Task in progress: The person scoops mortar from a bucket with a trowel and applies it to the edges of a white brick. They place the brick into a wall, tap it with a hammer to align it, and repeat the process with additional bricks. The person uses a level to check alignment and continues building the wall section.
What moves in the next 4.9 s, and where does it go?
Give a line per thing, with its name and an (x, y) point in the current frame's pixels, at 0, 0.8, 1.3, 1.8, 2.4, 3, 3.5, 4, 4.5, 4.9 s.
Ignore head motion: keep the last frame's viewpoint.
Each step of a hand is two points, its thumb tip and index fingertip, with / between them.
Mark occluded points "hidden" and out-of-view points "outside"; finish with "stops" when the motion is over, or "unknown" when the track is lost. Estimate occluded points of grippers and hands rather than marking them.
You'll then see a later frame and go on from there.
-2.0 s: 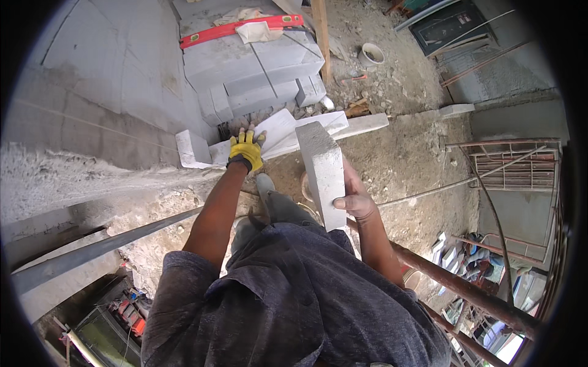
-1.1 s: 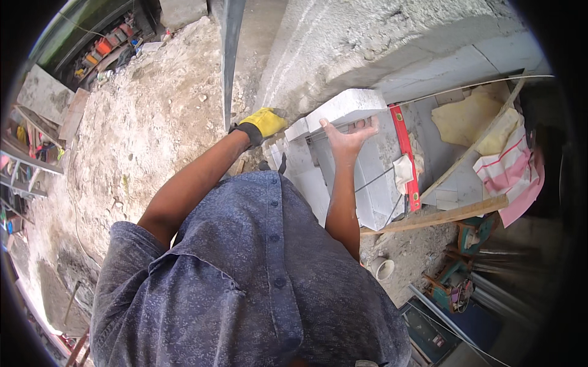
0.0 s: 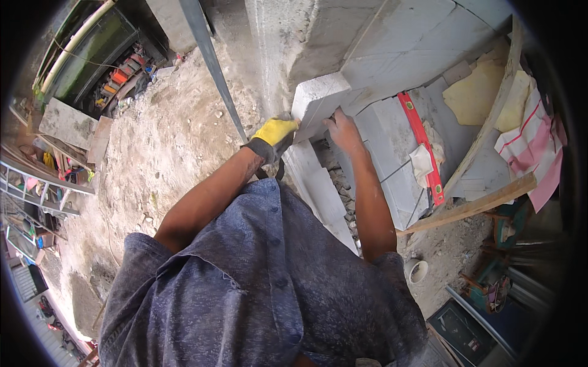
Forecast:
white brick: (319, 104) (303, 103) (304, 104) (302, 102) (302, 102) (303, 101) (304, 102) (302, 101) (304, 101) (307, 101)
left hand: (296, 119)/(299, 122) (281, 115)/(293, 116) (279, 109)/(287, 114) (276, 101)/(295, 109) (270, 100)/(292, 107) (274, 101)/(292, 109) (275, 95)/(295, 108) (276, 98)/(296, 108) (276, 97)/(290, 107) (286, 88)/(294, 102)
right hand: (326, 120)/(329, 110) (315, 122)/(320, 119) stops

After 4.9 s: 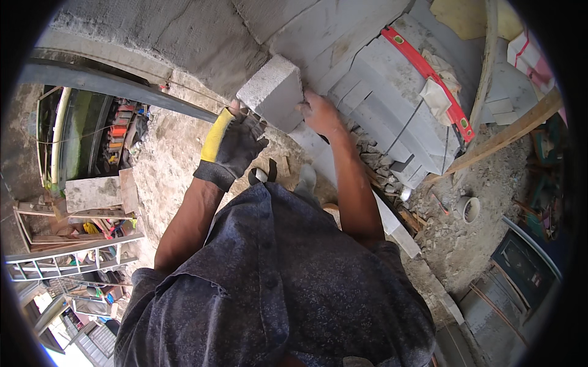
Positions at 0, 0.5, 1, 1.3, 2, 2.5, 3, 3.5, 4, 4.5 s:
white brick: (273, 93) (274, 93) (273, 94) (274, 93) (275, 93) (279, 92) (284, 90) (278, 91) (281, 92) (292, 89)
left hand: (233, 101)/(254, 106) (247, 94)/(258, 99) (246, 92)/(259, 93) (245, 92)/(257, 92) (244, 92)/(255, 93) (248, 86)/(257, 85) (255, 85)/(264, 89) (249, 86)/(257, 85) (252, 87)/(260, 86) (258, 114)/(268, 119)
right hand: (298, 105)/(303, 100) (300, 106)/(304, 99) (300, 105)/(302, 95) (299, 105)/(303, 97) (299, 106)/(304, 99) (302, 102)/(308, 88) (308, 104)/(309, 89) (299, 108)/(305, 95) stops

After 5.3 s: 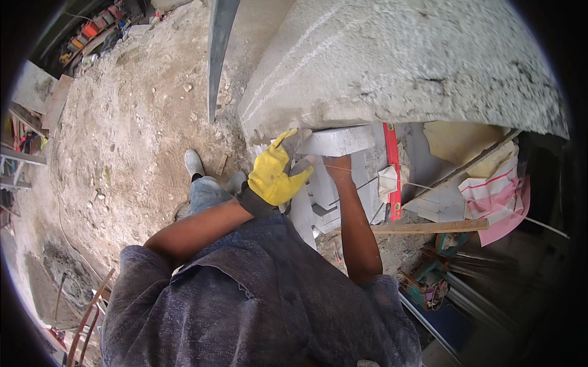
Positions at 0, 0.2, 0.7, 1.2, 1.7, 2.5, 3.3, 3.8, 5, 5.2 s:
white brick: (336, 141) (335, 133) (357, 163) (246, 199) (180, 167) (212, 189) (241, 248) (259, 281) (259, 319) (271, 307)
wooden-handled trowel: hidden hidden hidden (231, 253) (231, 253) (240, 239) (255, 277) (230, 343) outside (194, 364)
left hand: (311, 165)/(303, 133) (313, 168)/(312, 133) (272, 154)/(281, 140) (260, 171)/(255, 197) (194, 161)/(188, 164) (226, 181)/(219, 187) (257, 245)/(249, 248) (286, 279)/(280, 288) (301, 328)/(287, 346) (305, 312)/(295, 325)
right hand: (320, 147)/(324, 135) (328, 146)/(344, 129) (380, 184)/(390, 167) (203, 212)/(223, 216) (198, 232)/(200, 235) (226, 238)/(229, 239) (219, 265)/(226, 270) (193, 305)/(204, 310) (216, 359)/(213, 344) (191, 358)/(187, 347)

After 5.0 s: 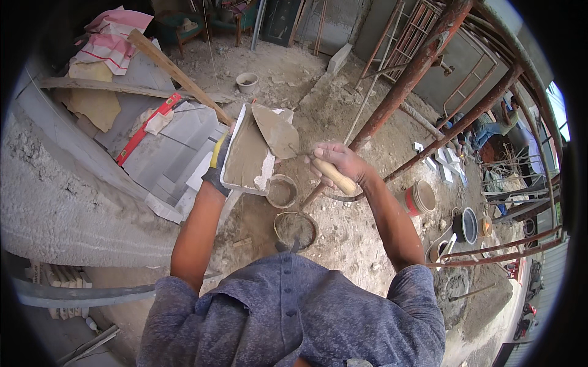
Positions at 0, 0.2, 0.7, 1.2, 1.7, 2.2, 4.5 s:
white brick: (250, 151) (250, 147) (257, 139) (265, 137) (265, 149) (264, 138) (269, 206)
wooden-handled trowel: (287, 140) (310, 173) (283, 131) (301, 125) (319, 102) (291, 142) (280, 169)
left hand: (230, 122)/(260, 115) (231, 125)/(254, 119) (234, 120)/(254, 114) (238, 119)/(259, 113) (238, 125)/(260, 122) (238, 116)/(255, 114) (268, 202)/(267, 199)
right hand: (317, 154)/(309, 164) (341, 172)/(338, 181) (322, 162)/(326, 153) (335, 169)/(340, 157) (333, 134)/(338, 127) (319, 173)/(322, 166) (301, 203)/(302, 197)

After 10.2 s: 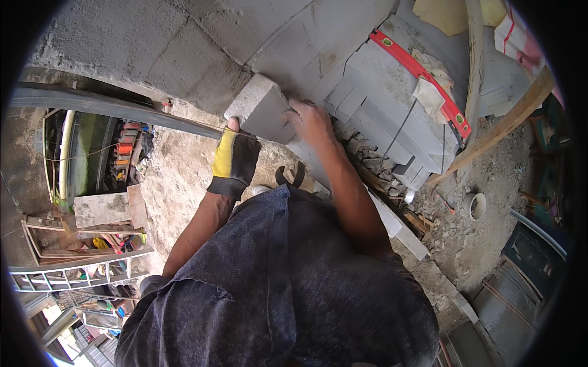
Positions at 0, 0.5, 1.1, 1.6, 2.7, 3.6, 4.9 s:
hammer with orange and black handle: hidden hidden hidden hidden (442, 123) (415, 103) (288, 149)
left hand: (227, 120)/(247, 120) (228, 110)/(231, 109) (193, 118)/(197, 107) (180, 132)/(159, 92) (203, 103)/(181, 87) (149, 130)/(137, 97) (245, 112)/(254, 99)
right hand: (285, 114)/(289, 105) (286, 113)/(294, 107) (329, 176)/(328, 172) (339, 187)/(333, 187) (449, 138)/(454, 135) (394, 96)/(388, 93) (274, 163)/(271, 161)

